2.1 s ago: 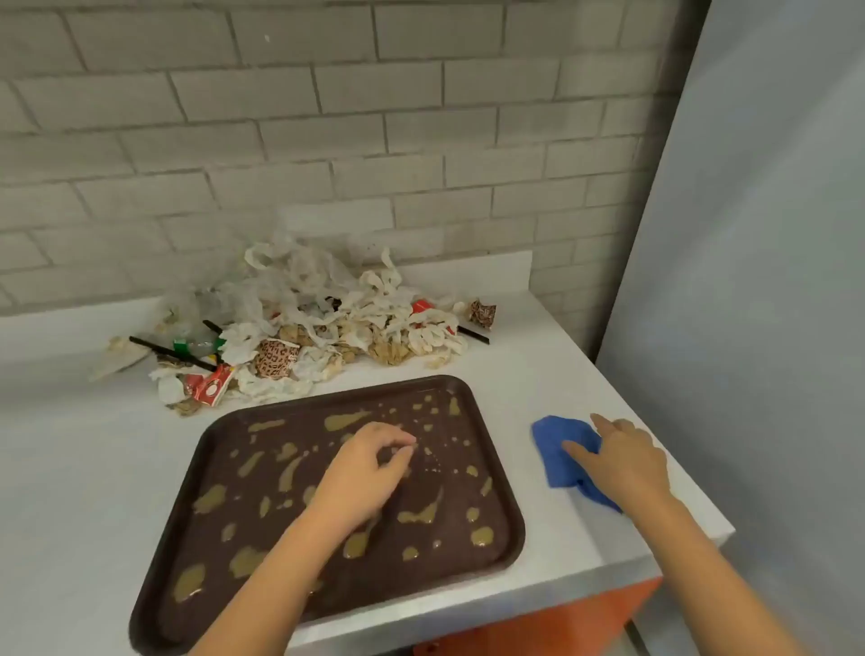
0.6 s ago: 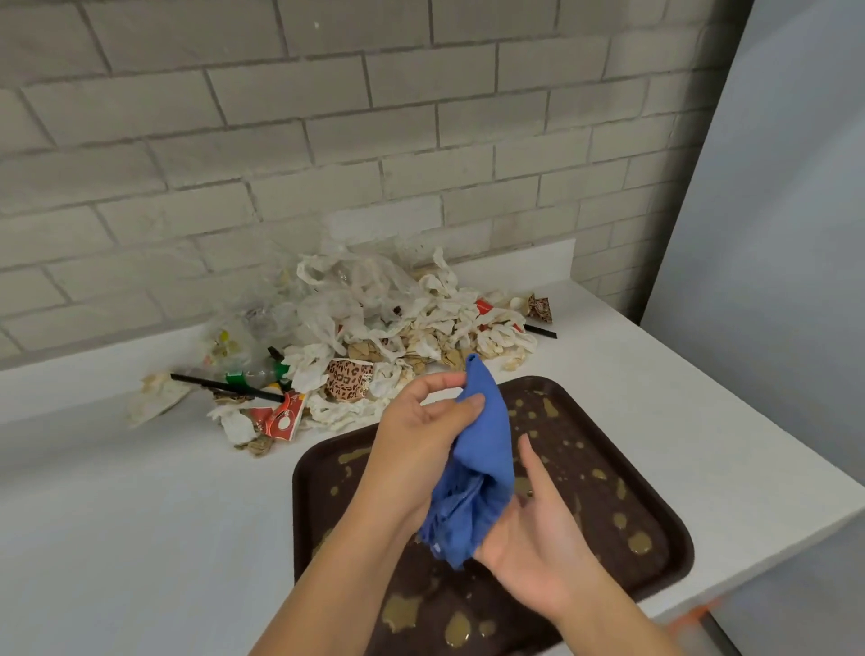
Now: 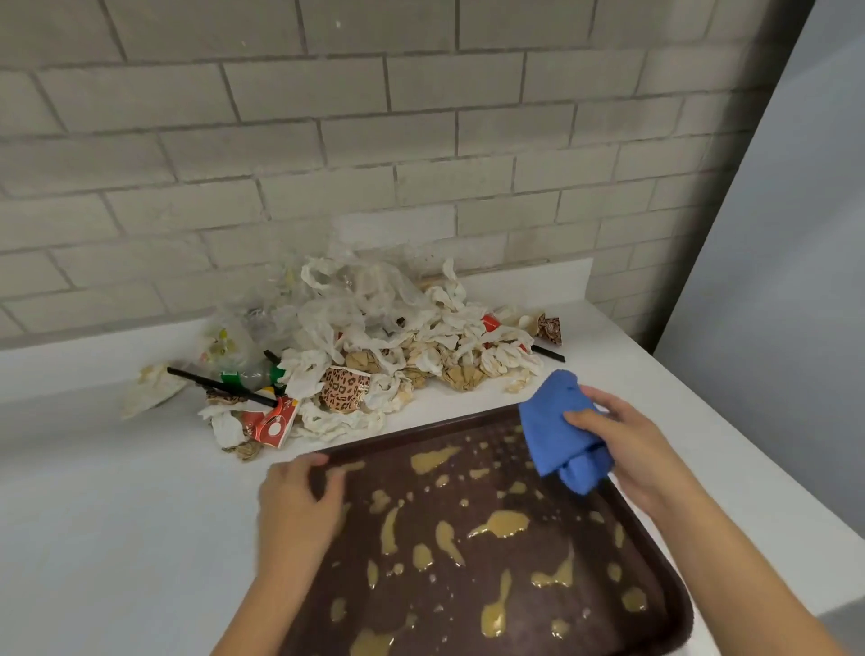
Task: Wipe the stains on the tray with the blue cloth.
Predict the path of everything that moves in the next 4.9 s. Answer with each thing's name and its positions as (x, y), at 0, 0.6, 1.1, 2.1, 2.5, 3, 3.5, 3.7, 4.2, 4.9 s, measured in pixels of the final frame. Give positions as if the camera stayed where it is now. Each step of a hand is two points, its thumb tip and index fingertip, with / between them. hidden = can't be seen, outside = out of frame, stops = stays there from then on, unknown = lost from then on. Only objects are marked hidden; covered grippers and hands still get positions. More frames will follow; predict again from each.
blue cloth: (565, 433) (540, 421) (525, 426) (451, 445) (367, 471) (304, 490) (298, 510) (300, 523) (299, 540) (302, 584)
brown plastic tray: (473, 548) (451, 557) (450, 559) (455, 562) (464, 558) (468, 545) (471, 546) (475, 546) (479, 544) (484, 540)
left hand: (341, 466)/(329, 456) (273, 511)/(278, 509) (273, 511)/(274, 508) (273, 512)/(277, 507) (272, 510)/(279, 505) (271, 508)/(285, 508) (259, 502)/(282, 516) (257, 500)/(279, 517) (274, 489)/(279, 518) (275, 488)/(270, 522)
right hand: (566, 414)/(568, 396) (532, 439)/(540, 425) (511, 445)/(526, 408) (448, 457)/(444, 430) (363, 485)/(362, 442) (305, 510)/(306, 437) (303, 530)/(285, 456) (303, 545)/(281, 469) (308, 563)/(284, 485) (316, 599)/(278, 528)

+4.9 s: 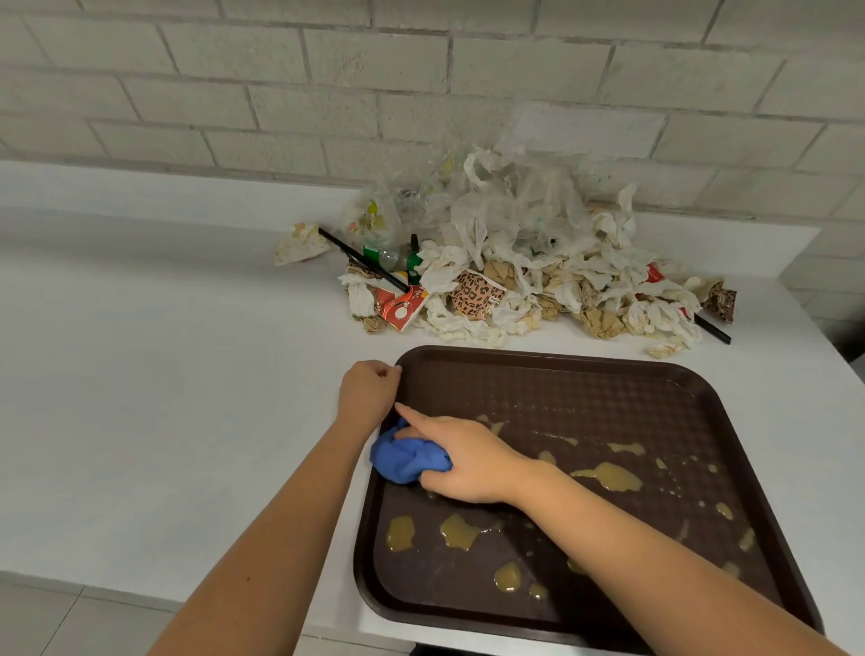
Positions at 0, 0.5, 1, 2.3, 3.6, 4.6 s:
blue cloth: (408, 456) (439, 434) (434, 418) (540, 417) (672, 481) (666, 485)
brown plastic tray: (574, 487) (569, 487) (567, 489) (556, 492) (540, 491) (550, 488)
left hand: (395, 366)/(387, 393) (399, 366)/(398, 387) (398, 364)/(398, 387) (399, 366)/(396, 378) (397, 366)/(388, 373) (389, 401)/(390, 384)
right hand: (418, 473)/(396, 401) (441, 414)/(417, 402) (427, 392)/(428, 352) (525, 430)/(527, 383) (664, 483)/(691, 441) (658, 484)/(653, 437)

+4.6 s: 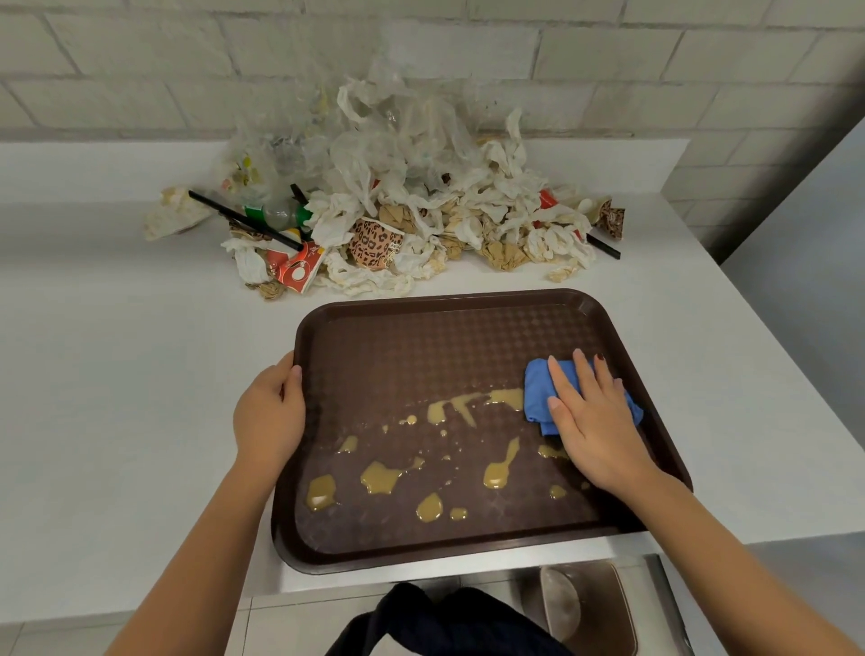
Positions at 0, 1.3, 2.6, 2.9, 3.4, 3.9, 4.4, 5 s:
blue cloth: (565, 395) (424, 404) (343, 430) (342, 441) (332, 487) (339, 497) (374, 487) (483, 457)
left hand: (292, 366)/(295, 349) (289, 362)/(292, 351) (295, 357)/(294, 354) (294, 355)/(293, 353) (295, 353)/(292, 355) (291, 358)/(296, 365) (295, 362)/(295, 369) (300, 362)/(297, 359)
right hand: (556, 395)/(553, 355) (405, 414)/(402, 364) (317, 432)/(303, 393) (314, 448)/(300, 406) (301, 507)/(294, 448) (310, 530)/(294, 474) (382, 511)/(337, 485) (487, 478)/(450, 450)

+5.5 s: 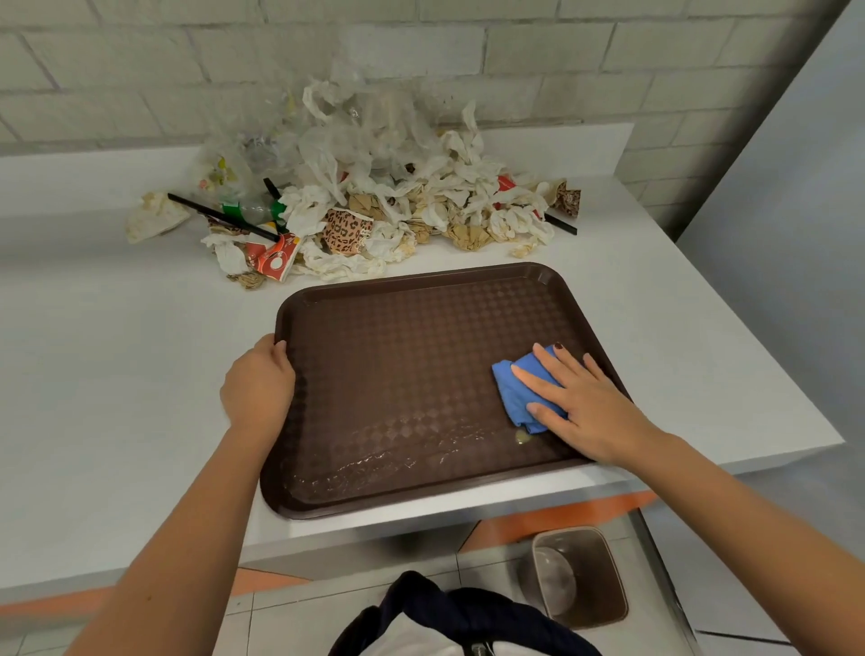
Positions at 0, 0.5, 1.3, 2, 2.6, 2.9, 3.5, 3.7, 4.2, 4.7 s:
blue cloth: (532, 390) (558, 403) (479, 410) (485, 425) (415, 435) (355, 446) (291, 439) (288, 426) (359, 406) (372, 393)
right hand: (536, 402)/(515, 363) (552, 414)/(556, 371) (482, 423)/(484, 399) (520, 436)/(469, 406) (430, 451)/(394, 404) (367, 466)/(337, 416) (299, 500)/(313, 437) (293, 484)/(310, 431) (381, 364)/(375, 372) (357, 421)/(376, 367)

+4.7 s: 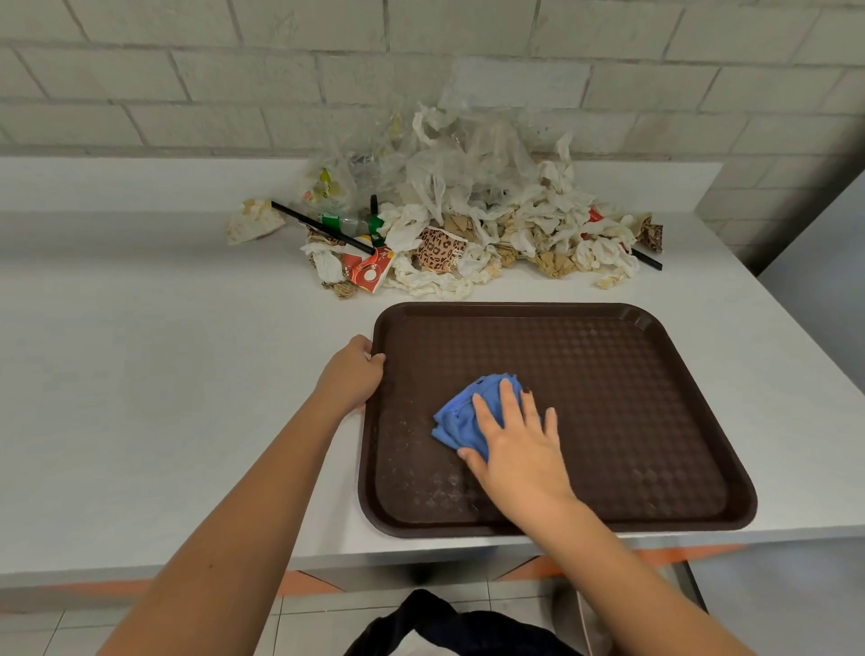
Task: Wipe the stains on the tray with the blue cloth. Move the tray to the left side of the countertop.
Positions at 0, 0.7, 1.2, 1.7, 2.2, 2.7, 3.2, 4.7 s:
blue cloth: (476, 414) (410, 411) (381, 471) (412, 515) (645, 428) (795, 387) (805, 417) hidden
brown plastic tray: (543, 411) (545, 410) (546, 409) (537, 409) (520, 413) (506, 418) (514, 413) (72, 324)
left hand: (381, 349)/(370, 345) (380, 347)/(372, 347) (380, 349)/(373, 351) (380, 350)/(370, 348) (381, 364)/(367, 362) (375, 402)/(366, 406) (373, 423)/(361, 423) outside
right hand: (459, 440)/(475, 387) (404, 435)/(411, 370) (361, 524)/(372, 408) (404, 532)/(372, 454) (662, 393)/(615, 376) (775, 404)/(785, 353) (708, 431)/(715, 409) (189, 294)/(208, 285)

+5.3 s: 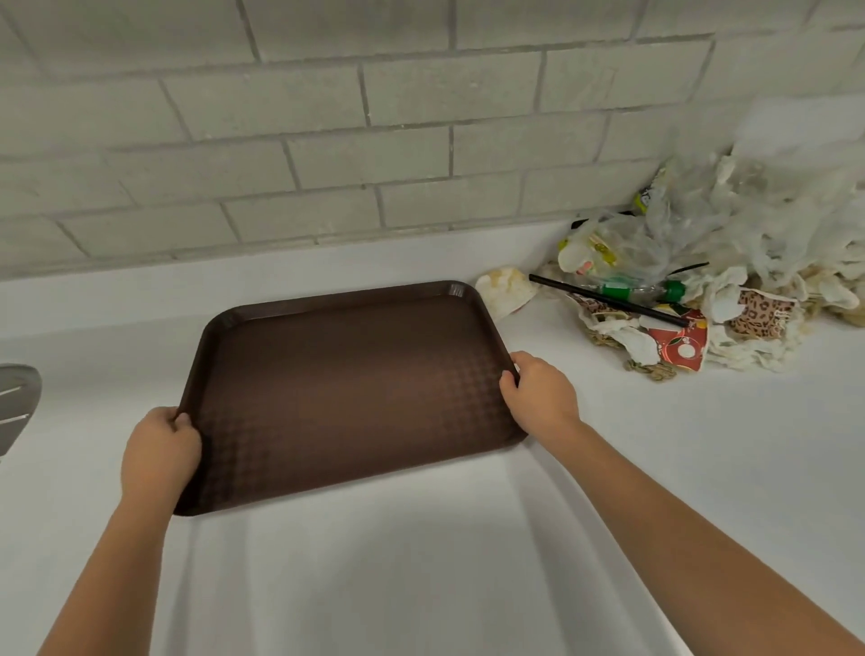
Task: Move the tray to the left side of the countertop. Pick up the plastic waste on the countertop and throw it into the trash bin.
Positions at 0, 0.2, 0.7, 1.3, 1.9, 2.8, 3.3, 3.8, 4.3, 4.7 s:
brown plastic tray: (351, 392) (371, 381) (388, 376) (368, 369) stops
crumpled clear plastic wrap: (764, 216) (764, 216) (764, 216) (764, 216) (748, 210) (765, 219) (684, 255) (682, 263) (689, 355) (682, 352)
left hand: (181, 418)/(177, 419) (208, 400)/(208, 403) (236, 394)/(236, 399) (595, 336)/(552, 271) (602, 245)/(619, 227) (730, 186)/(738, 132) (685, 160)/(711, 160) (724, 225)/(652, 187) (716, 352)/(702, 318) (746, 342)/(768, 321)
right hand: (508, 366)/(507, 366) (526, 362)/(525, 359) (541, 361)/(542, 359) (672, 307)/(675, 285) (840, 204)/outside outside (853, 349)/(825, 336) outside (849, 217)/(850, 192) (715, 223)/(712, 191)

